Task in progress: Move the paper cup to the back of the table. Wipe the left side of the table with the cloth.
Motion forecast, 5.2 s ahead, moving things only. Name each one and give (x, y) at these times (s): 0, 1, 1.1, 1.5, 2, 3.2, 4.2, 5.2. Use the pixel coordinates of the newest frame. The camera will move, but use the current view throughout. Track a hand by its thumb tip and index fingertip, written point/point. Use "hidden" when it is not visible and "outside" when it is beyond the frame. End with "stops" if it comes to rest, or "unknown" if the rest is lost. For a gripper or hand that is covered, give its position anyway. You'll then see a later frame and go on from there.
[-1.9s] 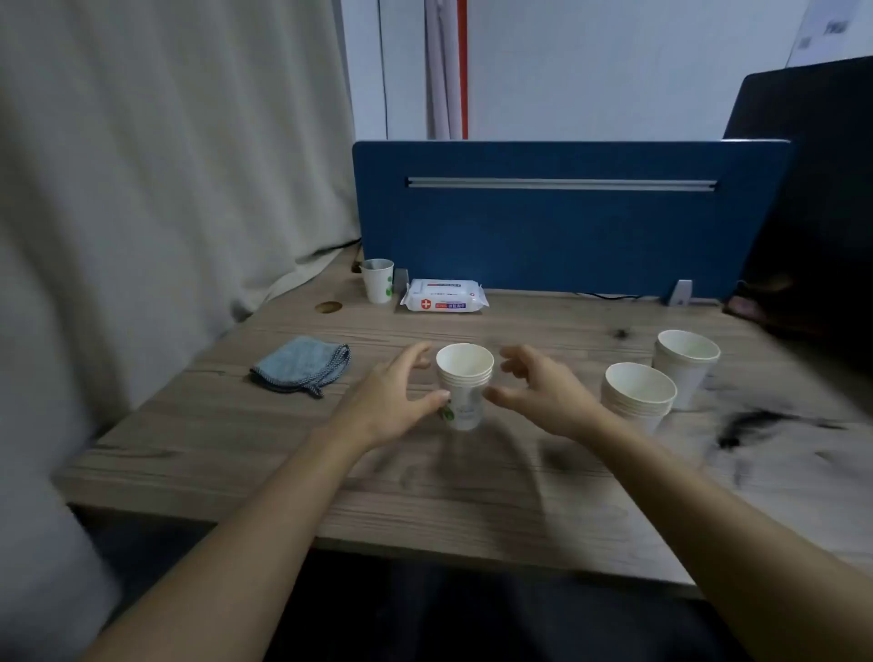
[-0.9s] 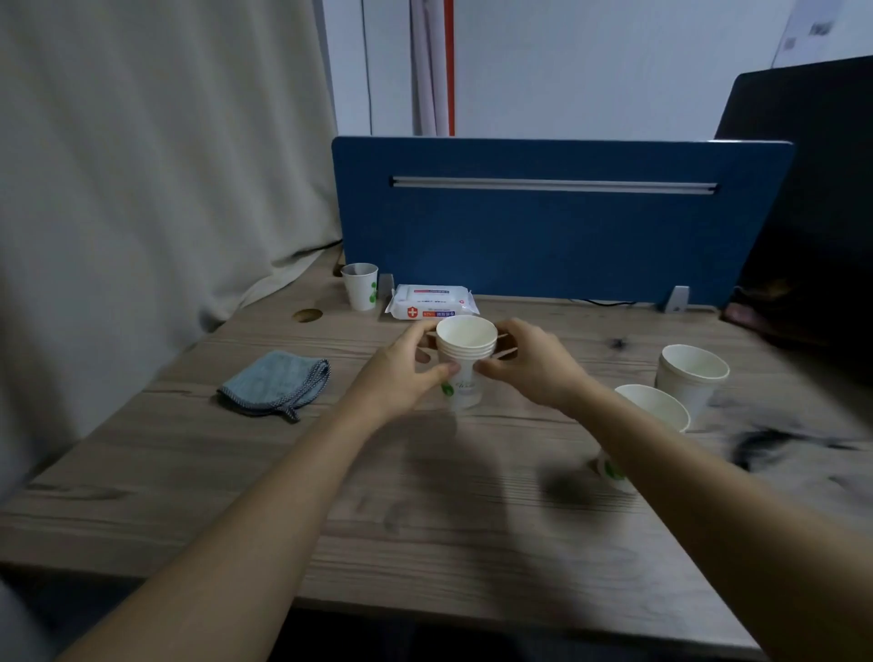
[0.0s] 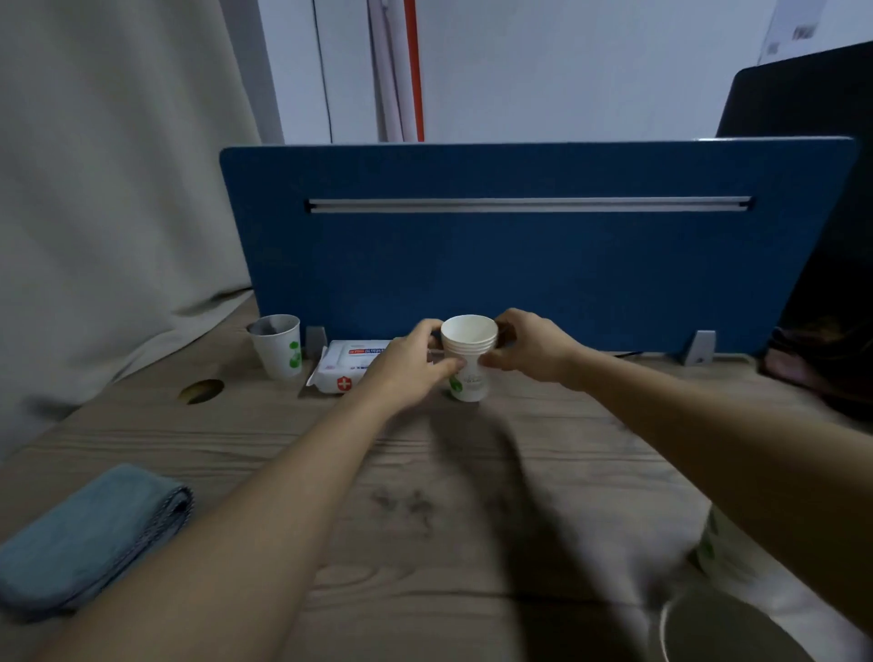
folded light blue cloth: (89, 536) (89, 536) (89, 536) (89, 536) (97, 541) (242, 575) (243, 462) (317, 465)
left hand: (465, 360)/(449, 332) (418, 357)/(399, 324) (399, 364)/(381, 330) (193, 460)/(196, 404) (84, 562)/(105, 514) (260, 613)/(294, 536) (268, 471)/(281, 431) (336, 482)/(350, 436)
right hand: (477, 359)/(490, 332) (467, 342)/(480, 318) (453, 348)/(469, 323) (341, 438)/(372, 392) (264, 516)/(294, 470) (387, 470)/(397, 450) (412, 433)/(421, 423) (399, 447)/(417, 425)

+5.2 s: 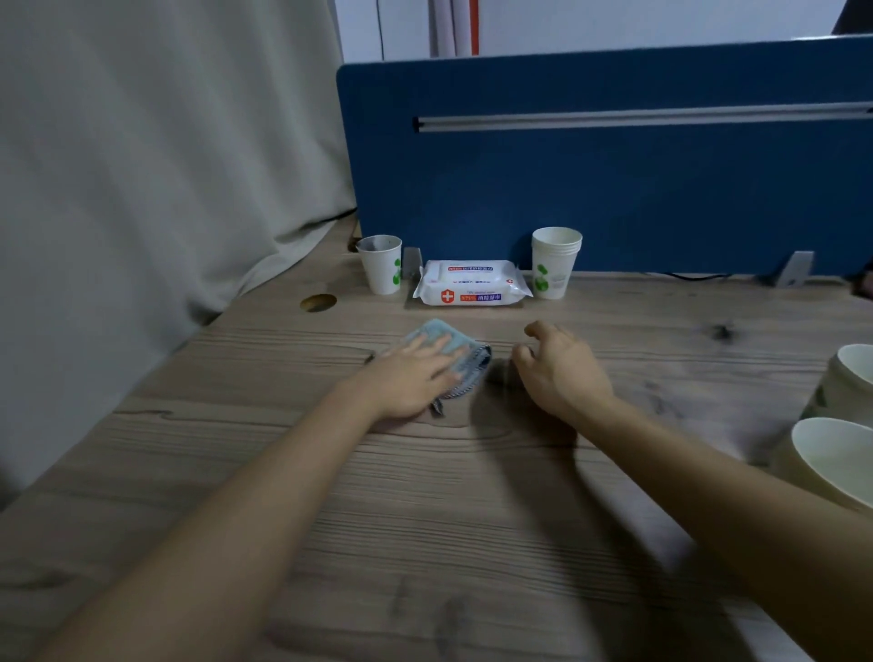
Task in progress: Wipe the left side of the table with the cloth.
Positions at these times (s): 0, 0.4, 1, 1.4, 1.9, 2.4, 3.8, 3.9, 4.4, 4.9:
folded light blue cloth: (438, 360) (414, 337) (419, 429) (328, 407) (288, 452) (265, 519) (381, 566) (381, 557) (446, 590) (440, 600)
left hand: (458, 372)/(461, 339) (439, 344)/(440, 318) (443, 451)/(454, 406) (359, 415)/(360, 377) (319, 458)/(323, 412) (303, 522)/(307, 456) (251, 504)/(268, 457) (267, 492)/(283, 445) (302, 463)/(320, 415) (335, 457)/(344, 416)
right hand: (519, 341)/(528, 327) (523, 324)/(527, 320) (523, 354)/(525, 336) (528, 368)/(528, 350) (540, 405)/(536, 385) (538, 416)/(532, 390) (325, 575)/(327, 518) (321, 591)/(320, 509) (391, 630)/(366, 541) (391, 646)/(361, 557)

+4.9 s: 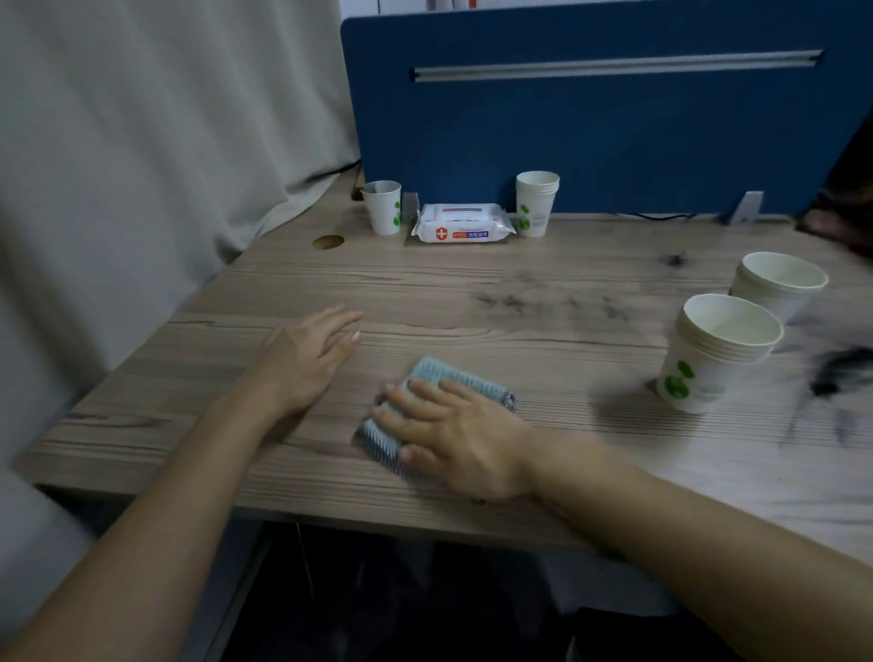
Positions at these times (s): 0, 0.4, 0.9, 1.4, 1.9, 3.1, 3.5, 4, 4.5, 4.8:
folded light blue cloth: (434, 416) (461, 365) (484, 341) (494, 318) (507, 308) (452, 311) (510, 280) (510, 269) (508, 278) (442, 336)
left hand: (356, 334)/(360, 314) (365, 322)/(367, 304) (383, 315)/(385, 298) (387, 314)/(385, 299) (383, 307)/(385, 289) (374, 283)/(378, 265) (374, 280)/(377, 263) stops
right hand: (401, 445)/(377, 400) (424, 383)/(408, 350) (450, 351)/(438, 324) (458, 325)/(457, 297) (468, 310)/(470, 287) (425, 321)/(418, 297) (472, 281)/(478, 265) (474, 270)/(482, 255) (476, 280)/(481, 262) (419, 351)/(405, 320)

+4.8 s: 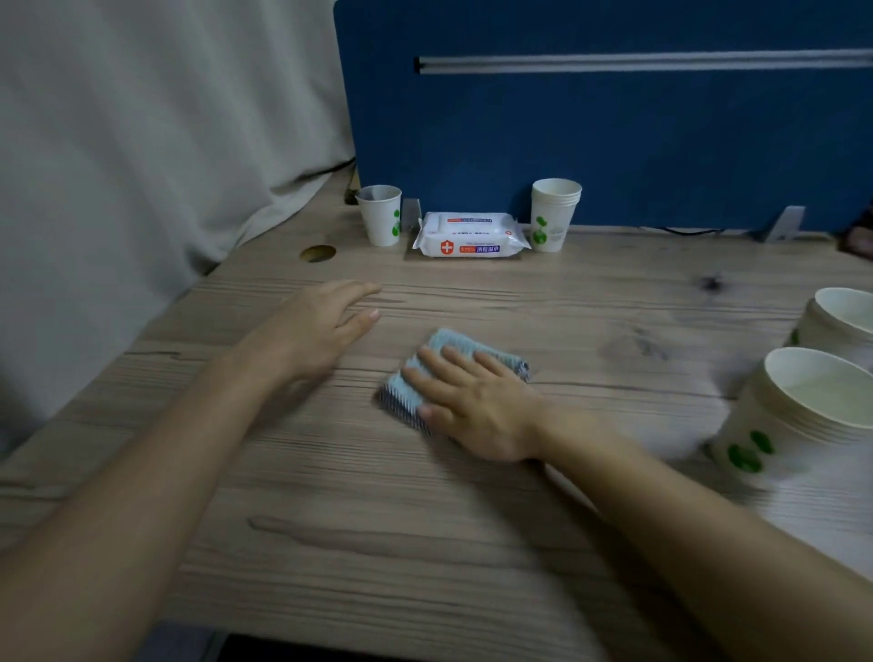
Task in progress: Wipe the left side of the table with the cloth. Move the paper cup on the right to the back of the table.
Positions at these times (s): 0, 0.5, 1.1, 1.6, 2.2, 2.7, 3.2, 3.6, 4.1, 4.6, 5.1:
stack of white paper cups with green leaves: (791, 416) (791, 416) (791, 416) (791, 416) (791, 416) (791, 416) (789, 415) (777, 356) (663, 256) (615, 228) (607, 216)
folded light blue cloth: (450, 381) (475, 417) (527, 463) (587, 479) (602, 471) (625, 486) stops
left hand: (375, 310)/(378, 284) (413, 347)/(416, 312) (480, 365)/(478, 325) (543, 386)/(536, 344) (575, 409)/(567, 357) (709, 439)/(677, 360) (775, 437)/(752, 361) (764, 373)/(744, 310) (656, 264)/(634, 226) (611, 231)/(592, 210) (590, 234)/(578, 217)
right hand: (423, 402)/(406, 360) (454, 467)/(438, 406) (537, 538)/(509, 463) (622, 565)/(586, 482) (690, 522)/(662, 467) outside (836, 452)/(832, 398) (821, 381)/(815, 334) (692, 262)/(681, 241) (627, 230)/(630, 215) (612, 229)/(631, 223)

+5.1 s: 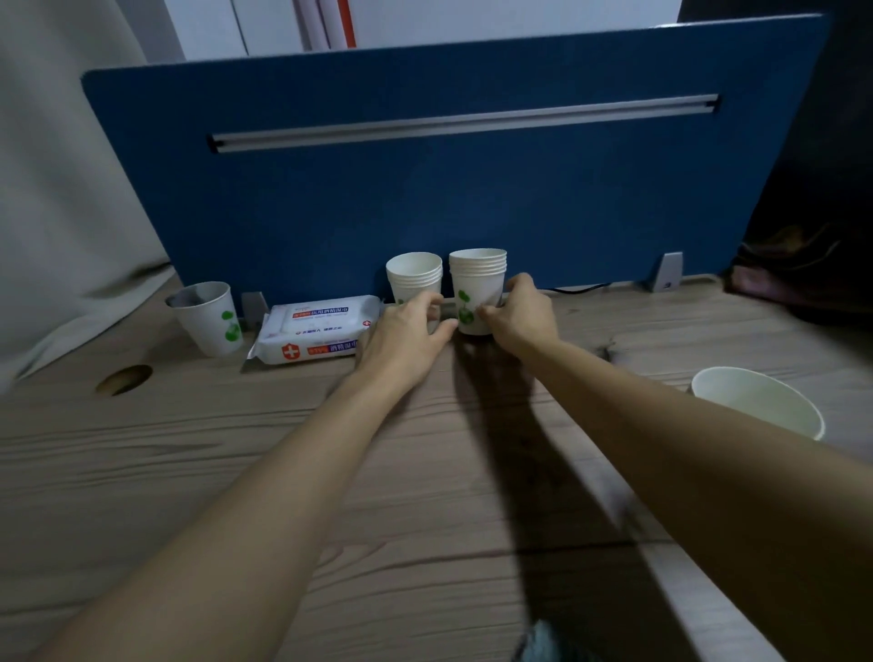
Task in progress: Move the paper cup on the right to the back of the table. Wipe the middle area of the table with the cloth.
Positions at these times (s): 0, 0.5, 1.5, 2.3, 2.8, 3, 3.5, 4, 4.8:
folded light blue cloth: (546, 646) (546, 646) (546, 646) (541, 572) (514, 578) (559, 480) (540, 451) (517, 428) (450, 458)
left hand: (454, 316)/(442, 296) (439, 325)/(427, 308) (541, 503)/(502, 427) (451, 653)/(432, 559) (423, 524)/(414, 469) (431, 511)/(422, 456) (375, 482)/(372, 436) (356, 451)/(354, 414) (382, 416)/(379, 385)
right hand: (483, 305)/(505, 294) (472, 311)/(498, 300) (564, 520)/(570, 450) outside/(545, 599) outside/(492, 590) (570, 530)/(551, 465) (534, 490)/(521, 435) (505, 459)/(494, 409) (429, 500)/(417, 439)

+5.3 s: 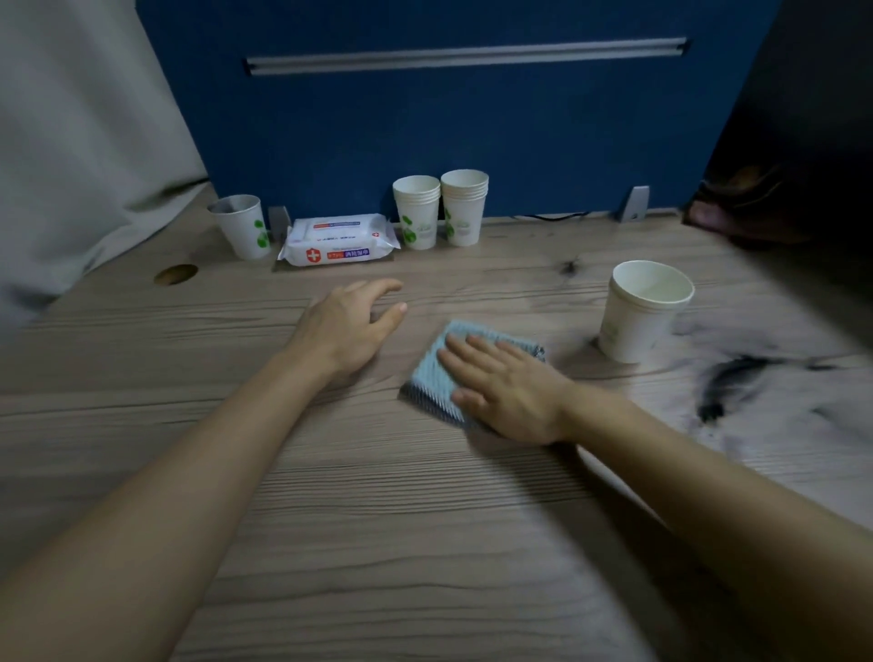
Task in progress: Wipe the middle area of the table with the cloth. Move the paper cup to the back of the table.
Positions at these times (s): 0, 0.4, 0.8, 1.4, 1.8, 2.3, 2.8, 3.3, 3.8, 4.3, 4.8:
folded light blue cloth: (468, 373) (514, 417) (600, 435) (631, 484) (669, 444) (653, 451) (657, 444) (678, 454) (677, 444) (715, 450) (715, 450)
left hand: (403, 303)/(400, 285) (436, 328)/(430, 303) (466, 350)/(459, 318) (497, 351)/(489, 318) (498, 349)/(490, 317) (520, 354)/(510, 323) (538, 358)/(528, 326) (564, 353)/(552, 317) (576, 348)/(562, 313) (586, 347)/(564, 305) (633, 324)/(612, 300)
right hand: (455, 386)/(443, 342) (500, 438)/(488, 381) (586, 458)/(572, 398) (626, 515)/(599, 439) (660, 470)/(643, 404) (646, 479)/(623, 409) (651, 468)/(629, 403) (674, 480)/(650, 410) (675, 468)/(652, 402) (702, 353)/(702, 336) (657, 324)/(653, 307)

